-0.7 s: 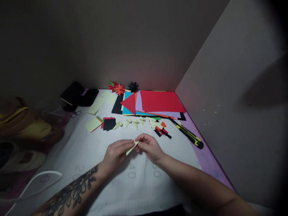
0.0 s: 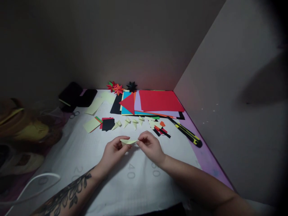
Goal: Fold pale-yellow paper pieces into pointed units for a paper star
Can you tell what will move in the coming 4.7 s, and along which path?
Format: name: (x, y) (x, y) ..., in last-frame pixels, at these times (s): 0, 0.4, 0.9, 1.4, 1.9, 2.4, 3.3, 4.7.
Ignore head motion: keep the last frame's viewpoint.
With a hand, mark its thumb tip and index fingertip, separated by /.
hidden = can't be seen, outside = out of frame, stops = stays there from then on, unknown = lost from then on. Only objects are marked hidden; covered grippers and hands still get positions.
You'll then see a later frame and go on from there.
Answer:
right hand: (138, 142)/(139, 142) (138, 143)/(137, 146) (137, 144)/(137, 147) (136, 146)/(136, 148) (138, 144)/(136, 148) (135, 145)/(135, 146) (134, 146)/(135, 145) (134, 146)/(136, 149)

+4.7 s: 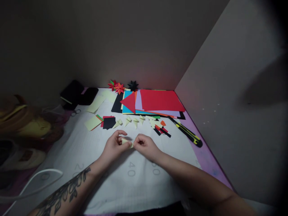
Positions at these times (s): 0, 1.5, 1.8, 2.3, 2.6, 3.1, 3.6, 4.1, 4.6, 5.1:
folded pale-yellow paper unit: (127, 142) (131, 144) (132, 143) (134, 139) (134, 137) (133, 139) (133, 145) (133, 145) (126, 137) (132, 151)
left hand: (132, 142)/(127, 135) (130, 143)/(126, 135) (129, 142)/(127, 140) (131, 145)/(131, 141) (130, 142)/(130, 142) (133, 143)/(127, 145) (135, 146)/(131, 136) (133, 145)/(130, 138) (125, 137)/(121, 133) (132, 146)/(131, 150)
right hand: (135, 145)/(136, 147) (137, 143)/(133, 144) (138, 141)/(134, 142) (137, 141)/(137, 140) (137, 140)/(137, 141) (136, 140)/(138, 140) (135, 144)/(138, 141) (134, 142)/(138, 138) (136, 140)/(140, 135) (135, 146)/(136, 151)

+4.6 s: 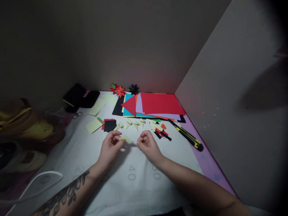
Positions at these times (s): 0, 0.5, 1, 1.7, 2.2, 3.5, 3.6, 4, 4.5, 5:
folded pale-yellow paper unit: (126, 140) (133, 155) (131, 145) (134, 147) (136, 148) (133, 147) (134, 148) (134, 150) stops
left hand: (126, 140)/(122, 136) (133, 149)/(132, 153) (128, 142)/(127, 147) (131, 144)/(130, 146) (132, 147)/(133, 148) (132, 146)/(134, 149) (132, 146)/(134, 148) (133, 147)/(134, 149) stops
right hand: (137, 143)/(141, 138) (135, 149)/(137, 154) (137, 145)/(137, 148) (138, 145)/(133, 140) (137, 143)/(134, 143) (135, 144)/(135, 145) (135, 144)/(135, 146) (136, 146)/(136, 149) (135, 146)/(138, 147) (136, 144)/(135, 145)

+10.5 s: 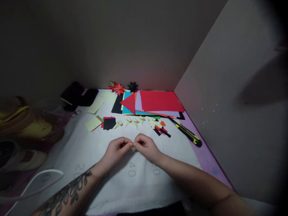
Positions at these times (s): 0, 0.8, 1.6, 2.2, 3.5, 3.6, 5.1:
folded pale-yellow paper unit: (133, 148) (130, 146) (133, 136) (111, 137) stops
left hand: (132, 144)/(132, 146) (131, 141)/(130, 141) (129, 145)/(128, 143) (97, 125)/(97, 124) unknown
right hand: (134, 144)/(136, 146) (134, 145)/(136, 147) (140, 134)/(141, 138) (127, 134)/(127, 135) (125, 137)/(125, 139) (125, 137)/(125, 139) (118, 150)/(117, 137)

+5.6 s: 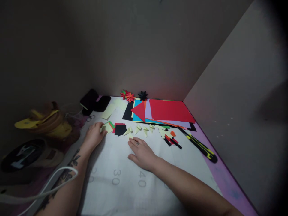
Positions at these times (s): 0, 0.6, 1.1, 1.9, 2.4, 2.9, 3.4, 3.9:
pale-yellow paper square: (107, 128) (108, 127) (107, 127) (129, 144) (130, 143) (136, 134) (133, 138) (131, 141)
orange paper square: (110, 126) (110, 126) (110, 126) (134, 138) (133, 136) (113, 126) (105, 129) (105, 129)
left hand: (105, 131)/(104, 126) (106, 131)/(102, 124) (106, 131)/(104, 126) (128, 142)/(126, 138) (128, 141)/(125, 138) (111, 126)/(108, 123) (133, 142)/(132, 139) (132, 142)/(128, 144)

